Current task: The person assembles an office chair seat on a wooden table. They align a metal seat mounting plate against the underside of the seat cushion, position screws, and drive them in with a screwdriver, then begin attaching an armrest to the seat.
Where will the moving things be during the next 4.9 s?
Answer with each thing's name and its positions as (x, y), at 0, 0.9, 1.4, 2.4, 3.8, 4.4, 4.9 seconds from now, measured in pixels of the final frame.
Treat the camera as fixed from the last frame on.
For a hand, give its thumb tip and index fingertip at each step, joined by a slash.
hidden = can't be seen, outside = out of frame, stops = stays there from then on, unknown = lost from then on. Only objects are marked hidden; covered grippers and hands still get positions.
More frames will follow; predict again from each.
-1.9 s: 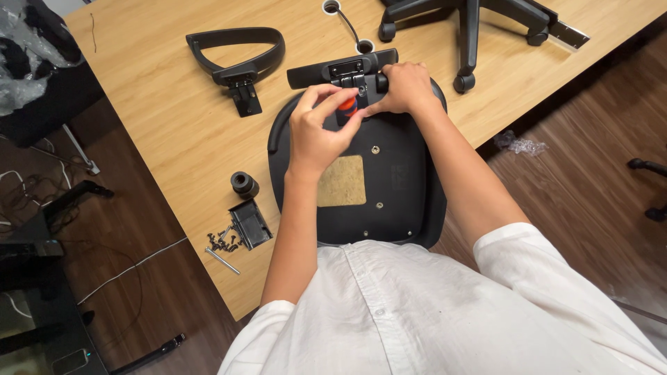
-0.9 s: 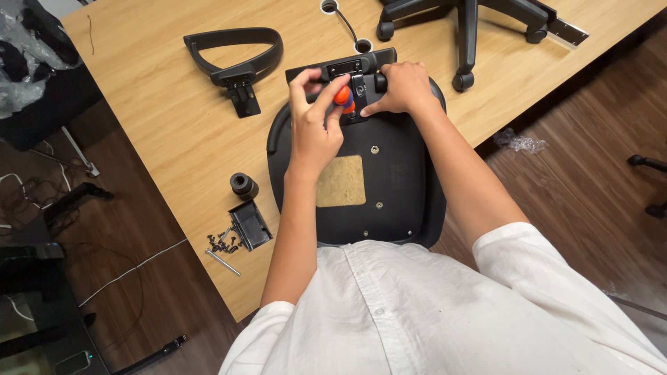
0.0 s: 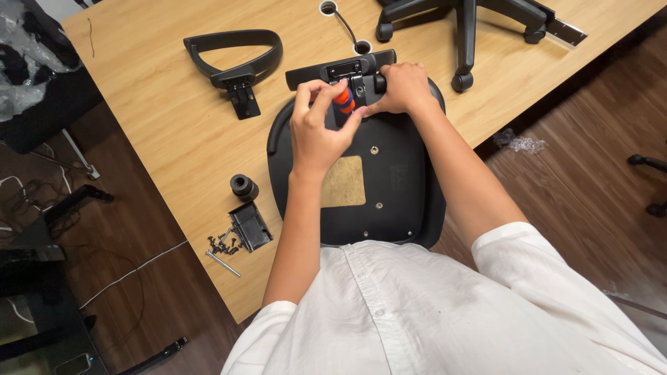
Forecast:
orange and blue screwdriver: (345, 102) (345, 105) (348, 98) (351, 96) (325, 124) stops
left hand: (360, 110)/(346, 83) (359, 110)/(349, 93) (343, 106)/(351, 76) (346, 102)/(349, 70) (344, 126)/(331, 100) stops

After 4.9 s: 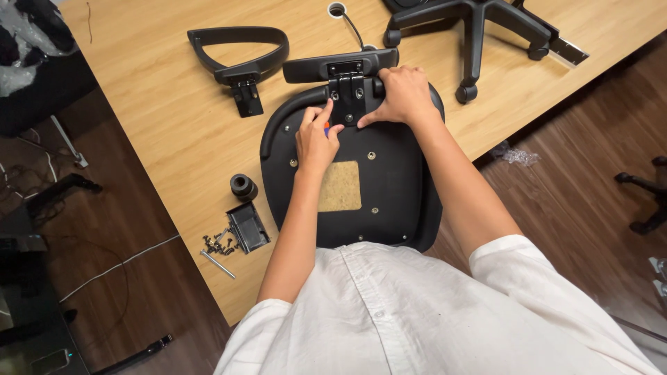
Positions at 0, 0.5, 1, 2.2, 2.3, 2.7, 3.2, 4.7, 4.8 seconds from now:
orange and blue screwdriver: (326, 129) (323, 130) (227, 179) (215, 223) (216, 223) (218, 224) (232, 222) (237, 211) (237, 211)
black chair seat: (352, 172) (347, 174) (344, 175) (324, 175) (325, 175) (332, 168) (327, 169) (321, 167) (320, 167)
black armrest with metal bracket: (343, 68) (334, 74) (331, 77) (329, 95) (331, 94) (338, 89) (331, 91) (324, 86) (323, 86)
left hand: (342, 126)/(332, 100) (339, 128)/(326, 102) (238, 165)/(227, 161) (225, 221)/(224, 220) (228, 220)/(227, 220) (230, 226)/(228, 217) (244, 227)/(239, 220) (247, 202)/(241, 207) (246, 202)/(240, 207)
right hand: (362, 129)/(385, 84) (362, 107)/(387, 77) (369, 104)/(391, 72) (379, 98)/(397, 70) (380, 97)/(399, 70) (388, 88)/(409, 60) (379, 87)/(400, 59) (375, 89)/(390, 58) (375, 89)/(390, 59)

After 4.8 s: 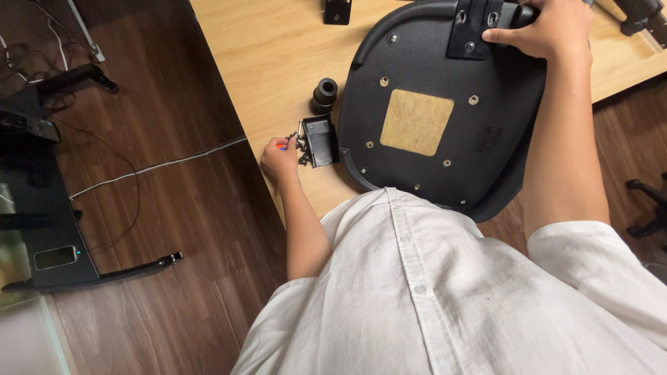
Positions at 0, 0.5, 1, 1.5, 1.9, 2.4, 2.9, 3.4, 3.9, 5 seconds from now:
orange and blue screwdriver: (281, 148) (279, 151) (292, 160) (336, 122) (383, 88) (441, 36) (437, 34) (448, 36) stops
black armrest with metal bracket: (476, 12) (482, 13) (482, 8) outside outside outside outside outside outside outside
small black screw: (293, 136) (285, 137) (284, 122) (354, 73) (413, 55) (459, 28) stops
left hand: (293, 139)/(286, 144) (288, 143)/(280, 142) (279, 115)/(285, 114) (363, 80)/(357, 69) (420, 59)/(415, 53) (461, 33)/(458, 20) (469, 29)/(466, 17) (464, 26)/(461, 18) stops
right hand: (493, 40)/(521, 8) (495, 42)/(523, 13) (492, 43)/(524, 15) (482, 48)/(518, 18) (479, 50)/(515, 24) (480, 49)/(517, 29) (482, 46)/(518, 30) (483, 46)/(521, 31) (484, 51)/(524, 31) (479, 55)/(524, 32)

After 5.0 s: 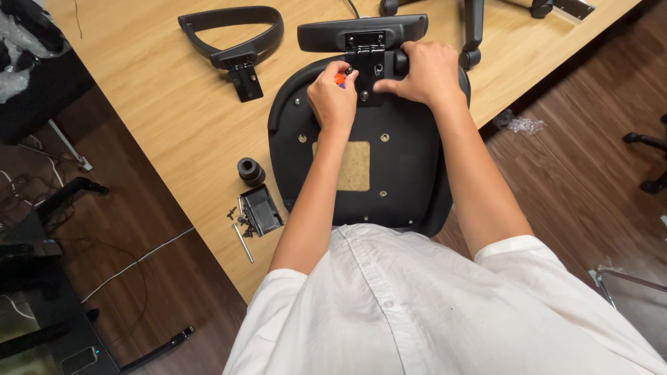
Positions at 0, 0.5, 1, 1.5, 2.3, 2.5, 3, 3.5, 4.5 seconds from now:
orange and blue screwdriver: (340, 81) (341, 78) (351, 78) (359, 73) (362, 74) (362, 73) (371, 80) (369, 81) (367, 89)
small black screw: (348, 71) (349, 69) (364, 70) (377, 69) (380, 68) (380, 70) (381, 66) (379, 68) (378, 77)
left hand: (355, 69)/(346, 65) (355, 69)/(348, 62) (371, 70)/(362, 62) (376, 73)/(372, 62) (384, 74)/(375, 64) (385, 77)/(373, 66) (380, 67)/(377, 64) (380, 71)/(379, 66) (379, 77)/(377, 67)
right hand: (378, 90)/(411, 59) (379, 99)/(408, 59) (379, 99)/(408, 56) (379, 100)/(408, 57) (379, 99)/(408, 55) (379, 100)/(408, 57) (383, 96)/(410, 60) (390, 81)/(412, 35) (388, 42)/(385, 20)

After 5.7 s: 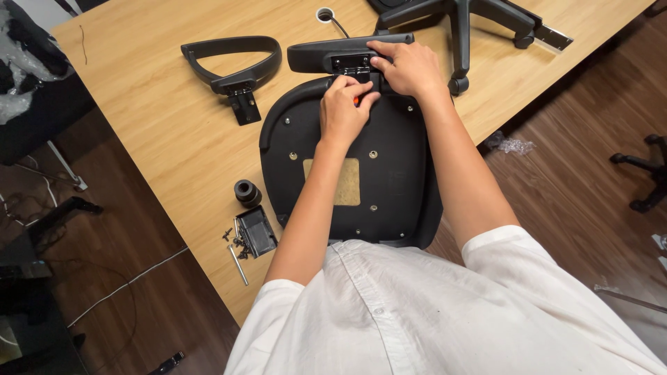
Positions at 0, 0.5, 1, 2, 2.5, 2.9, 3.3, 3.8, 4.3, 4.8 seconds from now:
orange and blue screwdriver: (356, 101) (351, 96) (342, 96) (346, 101) (354, 98) (350, 97) (352, 96) (354, 107) (356, 106) (355, 101)
left hand: (373, 94)/(370, 82) (367, 91)/(365, 76) (366, 93)/(349, 84) (351, 105)/(337, 105) (360, 103)/(348, 104) (356, 103)/(343, 104) (356, 105)/(341, 108) (358, 124)/(350, 129) (360, 110)/(356, 78) (354, 112)/(360, 82)

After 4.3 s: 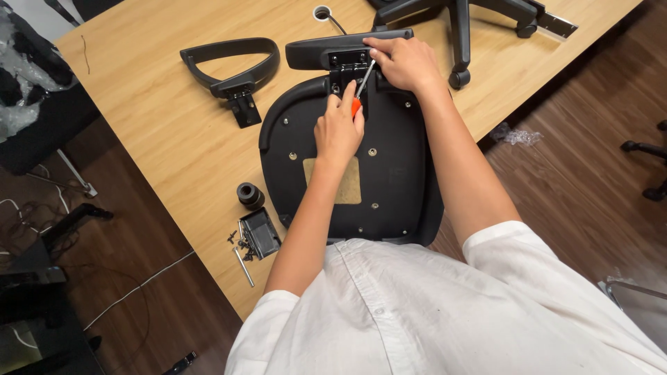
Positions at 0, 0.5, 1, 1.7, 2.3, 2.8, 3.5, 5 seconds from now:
orange and blue screwdriver: (355, 106) (354, 101) (355, 91) (357, 95) (352, 100) (352, 95) (348, 90) (333, 100)
left hand: (360, 110)/(355, 78) (353, 113)/(359, 82) (360, 92)/(355, 76) (361, 94)/(360, 79) (361, 97)/(356, 78) (355, 93)/(354, 73) (360, 91)/(353, 71) (336, 106)/(321, 97)

